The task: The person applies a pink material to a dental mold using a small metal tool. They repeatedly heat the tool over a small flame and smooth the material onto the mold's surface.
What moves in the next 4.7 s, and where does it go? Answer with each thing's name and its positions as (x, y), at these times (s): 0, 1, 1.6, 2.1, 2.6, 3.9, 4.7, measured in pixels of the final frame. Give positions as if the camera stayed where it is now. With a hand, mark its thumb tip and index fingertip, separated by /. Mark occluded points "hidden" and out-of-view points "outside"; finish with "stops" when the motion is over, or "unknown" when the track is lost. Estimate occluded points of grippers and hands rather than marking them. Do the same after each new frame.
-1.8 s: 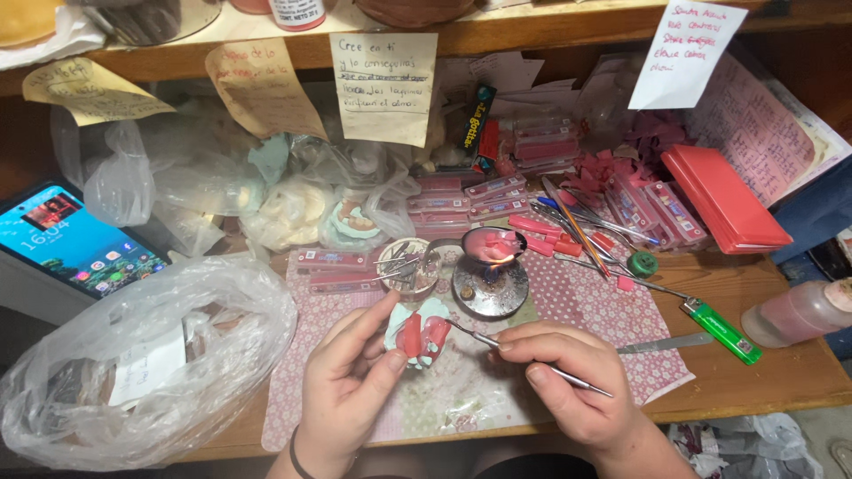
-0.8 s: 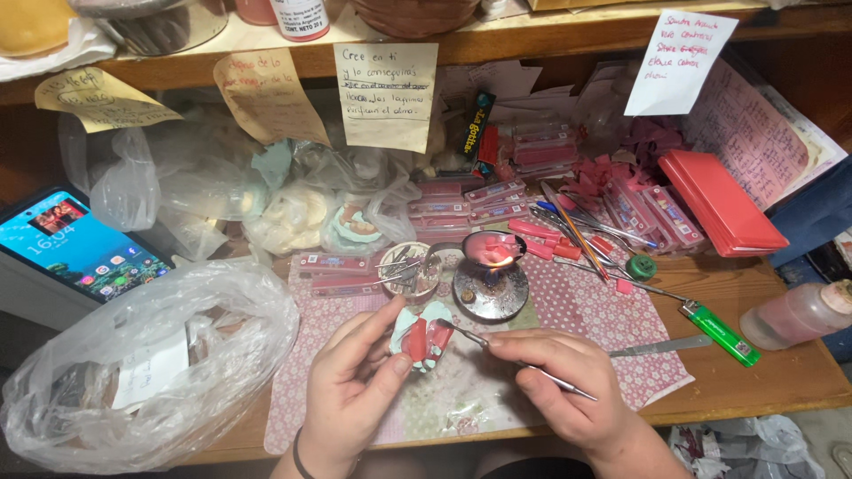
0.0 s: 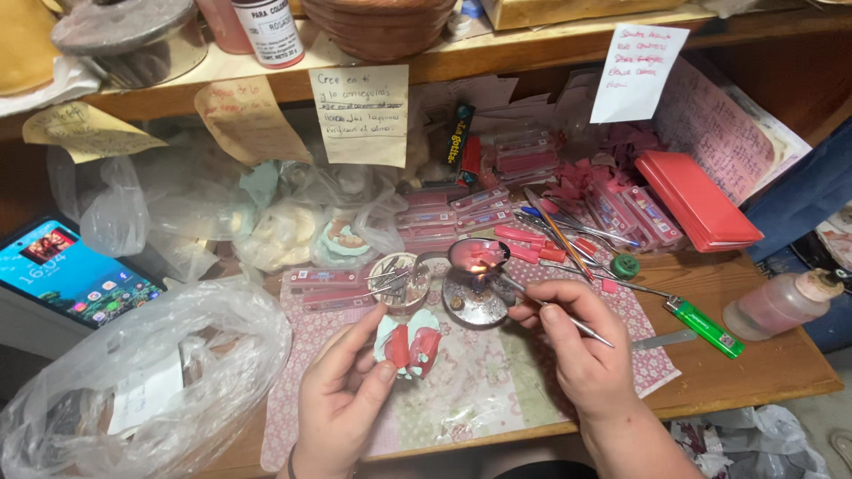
pale green dental mold with pink wax: (407, 343) (434, 371) (435, 403) (421, 401) (413, 401) (415, 345) (413, 347)
thin metal wax spatula: (552, 307) (519, 353) (490, 357) (539, 398) (510, 421) (560, 283) (542, 323)
left hand: (391, 367)/(377, 312) (416, 408)/(410, 359) (427, 474)/(413, 313) (434, 467)/(425, 350) (432, 465)/(419, 356) (424, 361)/(409, 309) (424, 364)/(411, 315)
right hand: (548, 307)/(532, 294) (446, 438)/(499, 372) (449, 440)/(480, 391) (549, 432)/(514, 385) (524, 442)/(483, 415) (562, 278)/(544, 272) (547, 325)/(518, 313)

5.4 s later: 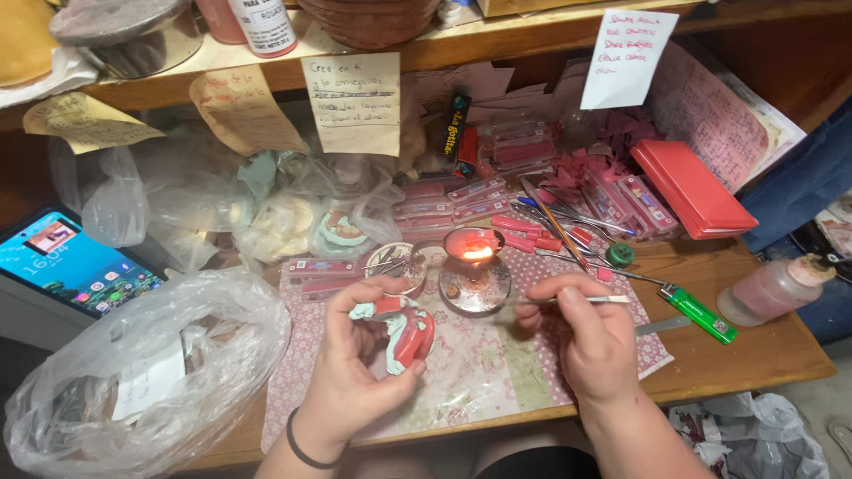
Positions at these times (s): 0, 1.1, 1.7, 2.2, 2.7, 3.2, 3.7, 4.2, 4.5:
pale green dental mold with pink wax: (402, 331) (398, 328) (408, 337) (416, 339) stops
thin metal wax spatula: (566, 301) (564, 299) (550, 313) (551, 312) (552, 314) (551, 314) (551, 314) (551, 320) (552, 323)
round metal alcohol burner: (474, 285) (482, 304) (482, 305) (482, 305) (482, 305) (482, 305) (482, 305) (478, 308) (475, 313)
left hand: (419, 362)/(382, 296) (415, 350)/(374, 295) (421, 359)/(395, 308) (424, 356)/(410, 309) stops
right hand: (563, 289)/(534, 293) (586, 279)/(550, 290) (547, 303)/(533, 298) (551, 305)/(536, 300) (550, 308)/(535, 300) (548, 307)/(534, 301) (549, 308)/(535, 302) (546, 312)/(532, 305) (544, 313)/(527, 308)

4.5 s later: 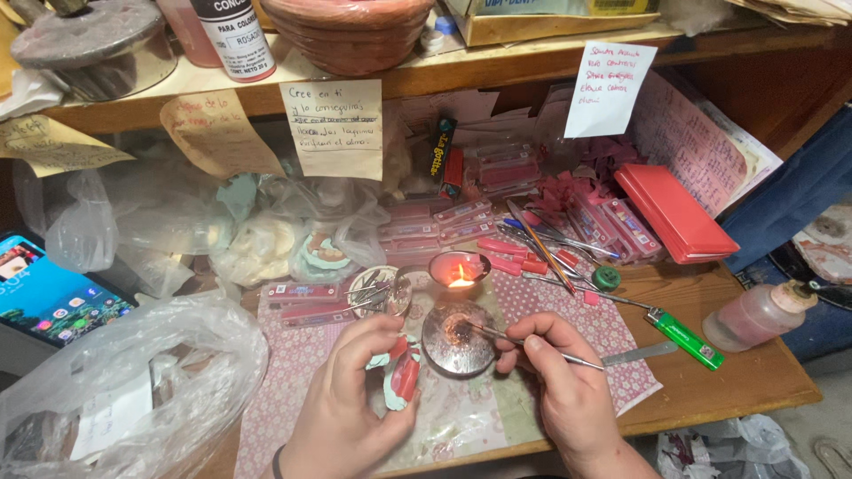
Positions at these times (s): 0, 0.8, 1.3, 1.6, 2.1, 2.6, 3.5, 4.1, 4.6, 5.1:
thin metal wax spatula: (538, 349) (535, 348) (531, 349) (490, 391) (484, 388) (485, 392) (485, 399) (490, 393) stops
right hand: (530, 339)/(513, 334) (532, 340)/(516, 335) (529, 342)/(514, 337) (488, 402)/(461, 389) (484, 395)/(458, 385) (484, 399)/(458, 389) (478, 409)/(454, 400) (487, 398)/(461, 387) stops

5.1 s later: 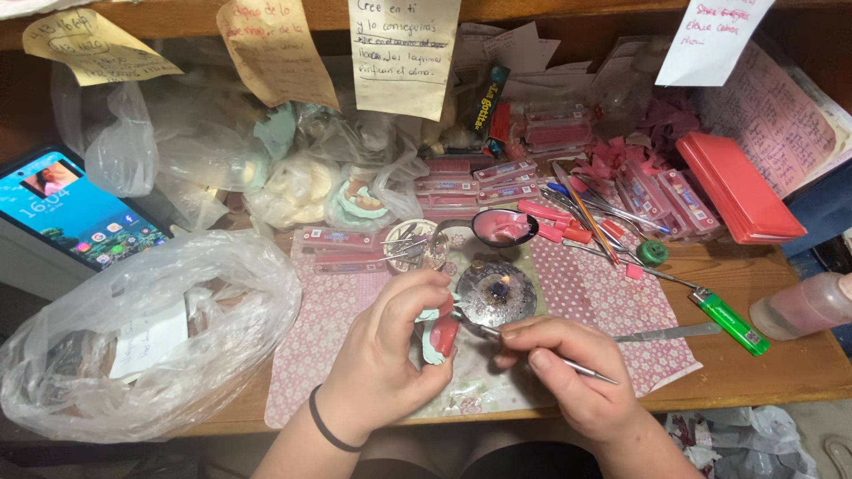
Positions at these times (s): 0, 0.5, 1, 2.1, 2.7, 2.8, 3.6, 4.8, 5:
thin metal wax spatula: (537, 349) (532, 362) (569, 313) (575, 315) (534, 360) (526, 367) (522, 362) (530, 353) (532, 349)
left hand: (438, 351)/(443, 296) (443, 348)/(443, 295) (438, 344)/(438, 282) (438, 340)/(433, 281) (439, 339)/(438, 288) stops
right hand: (537, 356)/(510, 345) (533, 370)/(504, 358) (572, 307)/(551, 301) (572, 308)/(552, 304) (538, 367)/(503, 353) (528, 378)/(494, 361) (521, 370)/(490, 359) (530, 360)/(501, 343) (530, 360)/(500, 345)

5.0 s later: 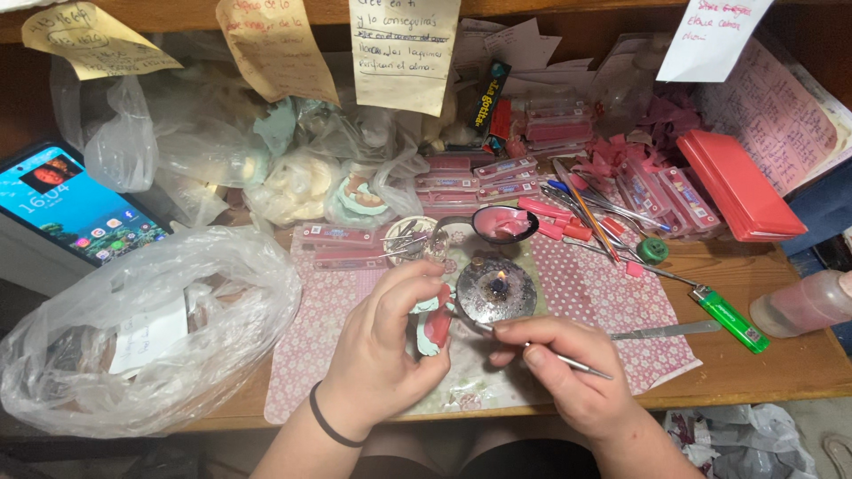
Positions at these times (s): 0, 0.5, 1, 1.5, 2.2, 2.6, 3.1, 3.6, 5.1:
thin metal wax spatula: (531, 345) (523, 355) (523, 363) (521, 357) (526, 359) (527, 357) (526, 349) (589, 259) (521, 347)
right hand: (529, 355)/(500, 341) (518, 362)/(487, 346) (516, 371)/(484, 352) (522, 367)/(490, 348) (525, 365)/(493, 349) (527, 363)/(493, 352) (524, 357)/(493, 339) (598, 251)/(579, 247) (531, 355)/(511, 345)

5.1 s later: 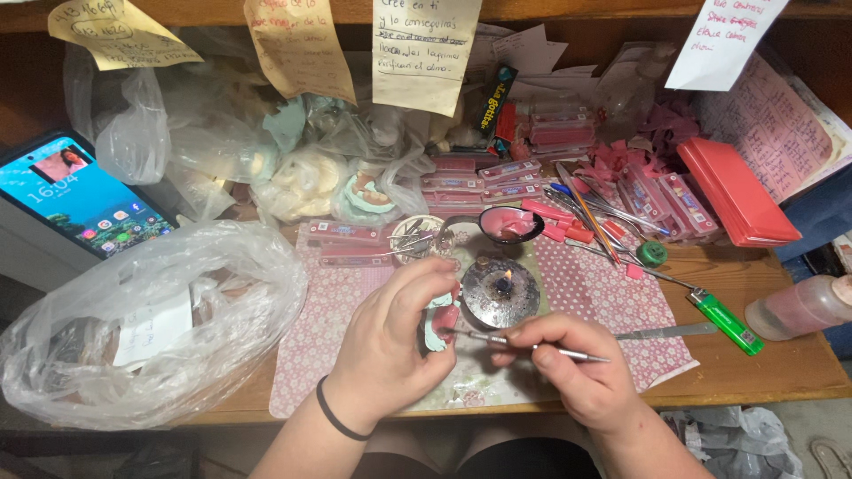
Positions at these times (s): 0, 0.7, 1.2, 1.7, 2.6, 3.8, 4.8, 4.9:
thin metal wax spatula: (527, 345) (532, 347) (531, 338) (537, 328) (582, 265) (521, 336) (531, 336) (530, 343)
right hand: (537, 353)/(517, 343) (544, 355)/(522, 344) (534, 348)/(514, 332) (544, 338)/(524, 325) (589, 260)/(573, 254) (535, 345)/(511, 332) (544, 344)/(520, 332) (543, 350)/(522, 337)

